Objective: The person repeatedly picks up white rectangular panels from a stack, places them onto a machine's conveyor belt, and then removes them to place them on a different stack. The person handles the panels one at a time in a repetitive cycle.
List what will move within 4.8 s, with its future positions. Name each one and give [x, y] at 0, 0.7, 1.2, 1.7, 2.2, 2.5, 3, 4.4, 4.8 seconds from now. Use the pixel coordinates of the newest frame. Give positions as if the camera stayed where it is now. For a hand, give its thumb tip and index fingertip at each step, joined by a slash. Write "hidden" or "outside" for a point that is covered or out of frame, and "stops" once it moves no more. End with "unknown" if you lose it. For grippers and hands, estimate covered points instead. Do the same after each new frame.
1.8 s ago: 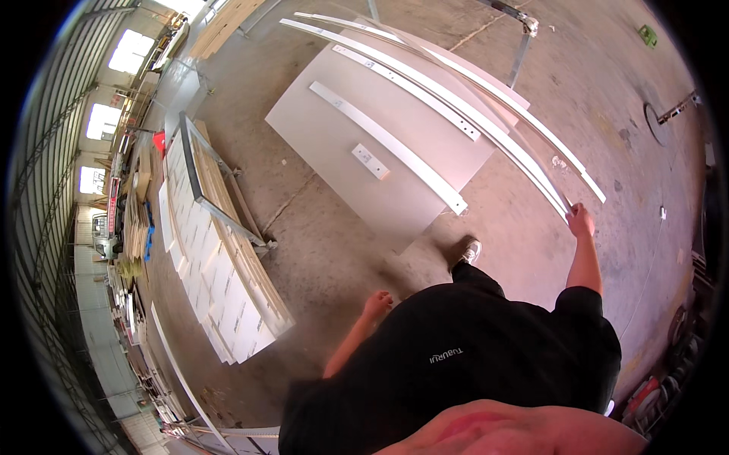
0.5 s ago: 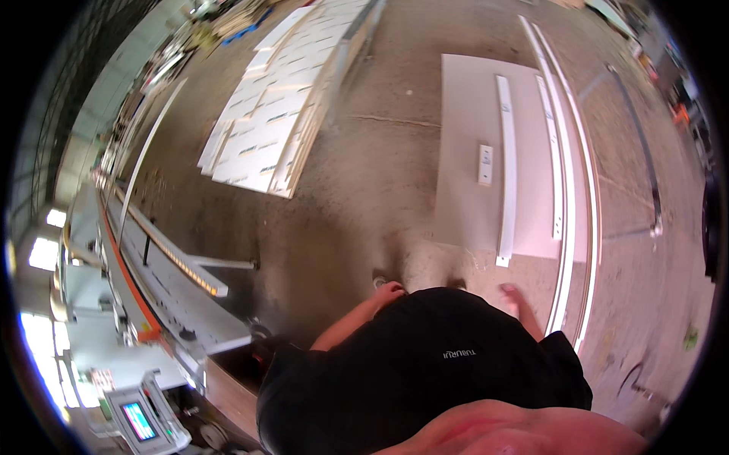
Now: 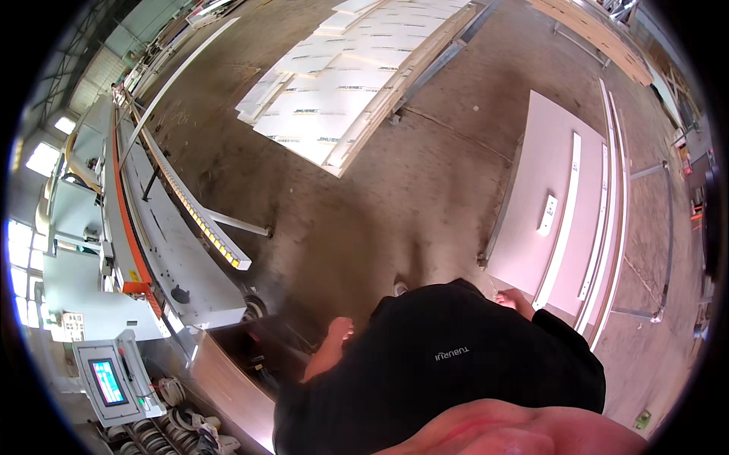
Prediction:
left hand: [356, 320]/[356, 323] [348, 240]/[350, 240] [340, 177]/[343, 182] [338, 87]/[339, 91] [343, 47]/[340, 47] [344, 38]/[342, 39] [353, 40]/[350, 41] [325, 40]/[322, 41] [328, 38]/[323, 38]
right hand: [498, 294]/[497, 298] [444, 210]/[447, 216] [403, 117]/[409, 125] [374, 71]/[382, 75] [370, 50]/[376, 55] [368, 49]/[375, 53] [368, 50]/[375, 54] [368, 49]/[375, 51] [368, 58]/[373, 56]

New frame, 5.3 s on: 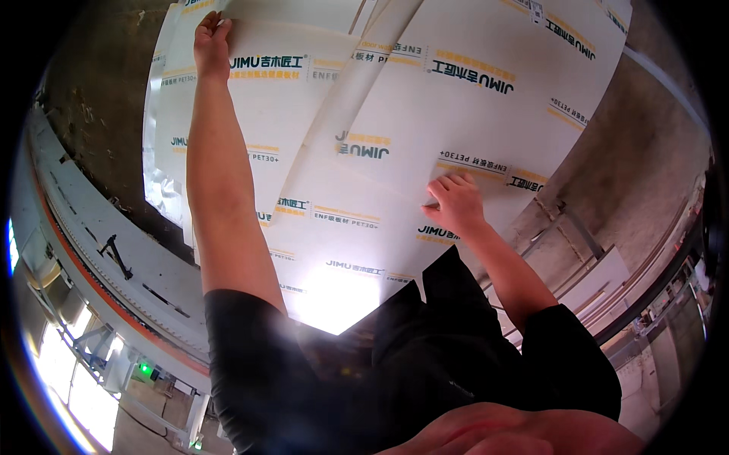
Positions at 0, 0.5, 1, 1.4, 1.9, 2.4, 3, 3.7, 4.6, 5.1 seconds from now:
wide white grooved panel: hidden hidden hidden hidden outside [375, 4] [359, 113] [383, 145] [322, 320] [304, 366]
long white drilled panel: [285, 15] outside outside outside outside [304, 188] [261, 296] [280, 324] stops
narrow white slat with label: hidden hidden outside outside outside [387, 176] [317, 297] [310, 332] stops
wide white grooved panel: hidden hidden outside outside [433, 22] [405, 164] [341, 270] [316, 299] hidden hidden
left hand: [227, 20]/[217, 13] [256, 43]/[255, 39] [361, 31]/[365, 35] [374, 42]/[376, 47] [385, 117]/[387, 123] [352, 259]/[353, 255] [307, 310]/[304, 303] [374, 341]/[374, 330] [338, 381]/[337, 373] [319, 398]/[318, 393]
right hand: [431, 203]/[435, 195] [431, 161]/[451, 181] [428, 160]/[447, 179] [428, 161]/[444, 178] [435, 141]/[443, 168] [452, 155]/[451, 172] [371, 212]/[387, 198] [398, 224]/[399, 212] [402, 302]/[410, 284] [312, 356]/[323, 340]

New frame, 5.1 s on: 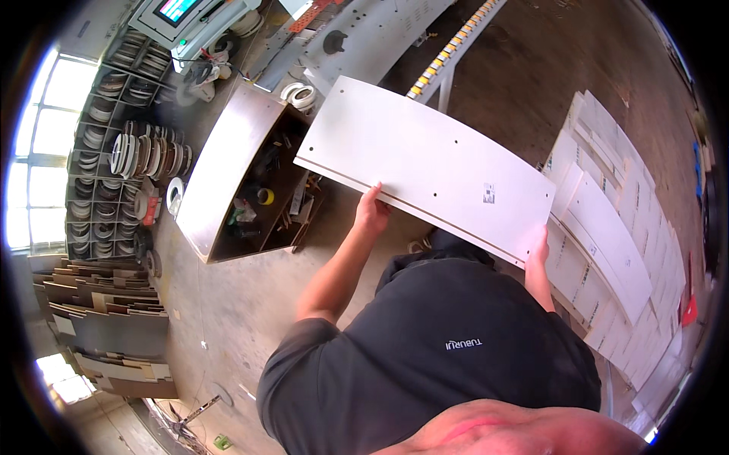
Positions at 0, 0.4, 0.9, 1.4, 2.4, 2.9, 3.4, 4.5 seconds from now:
wide white grooved panel: [427, 168] [349, 70] [302, 49] [311, 67] [302, 49] [296, 54] [284, 61] [282, 51]
air blow gun with hose: [203, 66] [203, 66] [203, 66] [202, 63] [307, 143] [241, 154] [236, 152] [284, 96]
left hand: [380, 184]/[384, 182] [318, 122]/[325, 118] [249, 86]/[248, 87] [215, 68]/[212, 72] [307, 158]/[302, 155] [246, 167]/[242, 170] [250, 163]/[247, 167] [306, 112]/[308, 105]
right hand: [546, 225]/[531, 231] [479, 156]/[467, 160] [442, 143]/[439, 148] [449, 165]/[455, 174] [446, 152]/[434, 160] [435, 150]/[428, 161] [436, 147]/[429, 161] [412, 156]/[422, 168]

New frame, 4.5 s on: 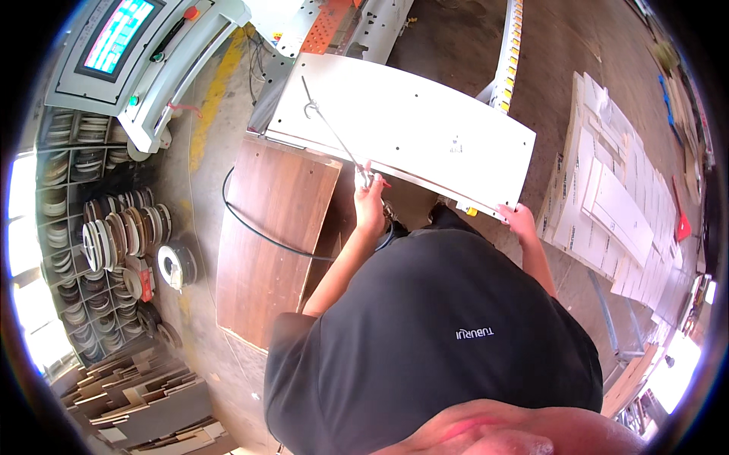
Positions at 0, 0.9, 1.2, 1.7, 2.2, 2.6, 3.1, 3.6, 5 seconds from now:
wide white grooved panel: [404, 127] [458, 55] outside stops
air blow gun with hose: [359, 168] [450, 75] [508, 167] [519, 209] [449, 209] [225, 132] [181, 117] [204, 120] [209, 101]
left hand: [379, 177]/[370, 163] [428, 99]/[420, 93] [473, 177]/[455, 165] [490, 209]/[476, 193] [421, 210]/[415, 192] [231, 135]/[226, 135] [191, 106]/[185, 113] [201, 139]/[197, 141] [366, 102]/[365, 101]
right hand: [500, 205]/[504, 210] [523, 122]/[520, 128] [532, 191]/[527, 198] [502, 275]/[494, 274] [562, 234]/[553, 231] [506, 229]/[503, 236] [520, 258]/[517, 263] stops

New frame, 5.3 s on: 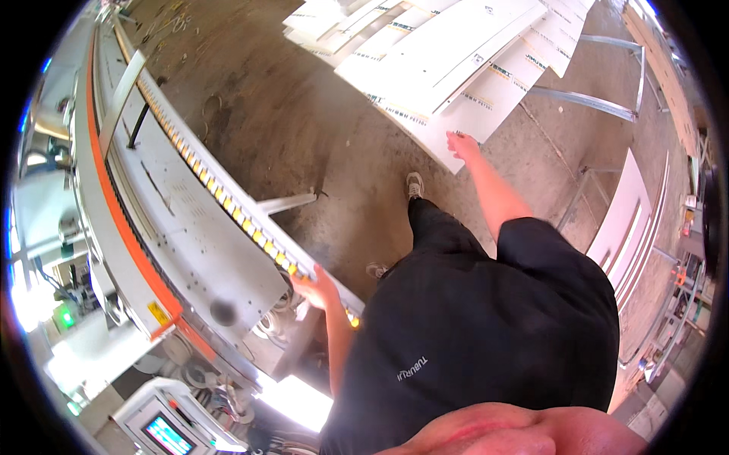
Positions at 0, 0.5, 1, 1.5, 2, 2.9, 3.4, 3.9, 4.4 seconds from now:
narrow white slat with label: [484, 55] [489, 44] [521, 57] [581, 172] [604, 278] [625, 291] [621, 265] stops
left hand: [316, 267]/[290, 275] [313, 281]/[288, 288] [304, 278]/[285, 272] [375, 247]/[364, 231] [441, 245]/[440, 236] [507, 265]/[503, 256] [498, 252]/[494, 248] [437, 154]/[435, 155] [419, 78]/[389, 96]
right hand: [447, 134]/[448, 141] [445, 80]/[463, 95] [479, 113]/[477, 119] [543, 261]/[551, 260] [537, 333]/[543, 334] [589, 329]/[592, 332] [532, 288]/[528, 284] [536, 277]/[534, 281] [538, 276]/[533, 280]

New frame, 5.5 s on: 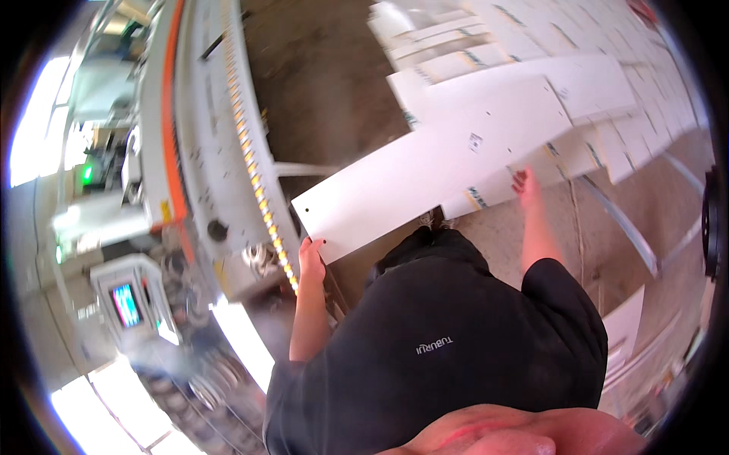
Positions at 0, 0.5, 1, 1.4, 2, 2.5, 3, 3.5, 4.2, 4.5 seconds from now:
long white drilled panel: [439, 165] [363, 216] [345, 216] [329, 220] [267, 222] [247, 229] [240, 203] [255, 82] stops
wide white grooved panel: [581, 89] [581, 89] [581, 89] [581, 89] [581, 89] [581, 89] [581, 89] [581, 89] [530, 99] [542, 95]
left hand: [319, 236]/[321, 231] [260, 269]/[272, 279] [244, 245]/[233, 240] [255, 291]/[252, 289] [249, 256]/[245, 259] [236, 255]/[234, 264] [231, 233]/[227, 241] [223, 213]/[219, 216] [347, 250]/[350, 237] [353, 214]/[354, 208]
right hand: [527, 168]/[519, 171] [502, 160]/[494, 162] [509, 175]/[506, 175] [498, 177]/[493, 176] [401, 192]/[400, 197] [366, 201]/[369, 206] [355, 174]/[359, 176] [338, 160]/[342, 160] [467, 149]/[466, 155] [473, 155]/[473, 159]

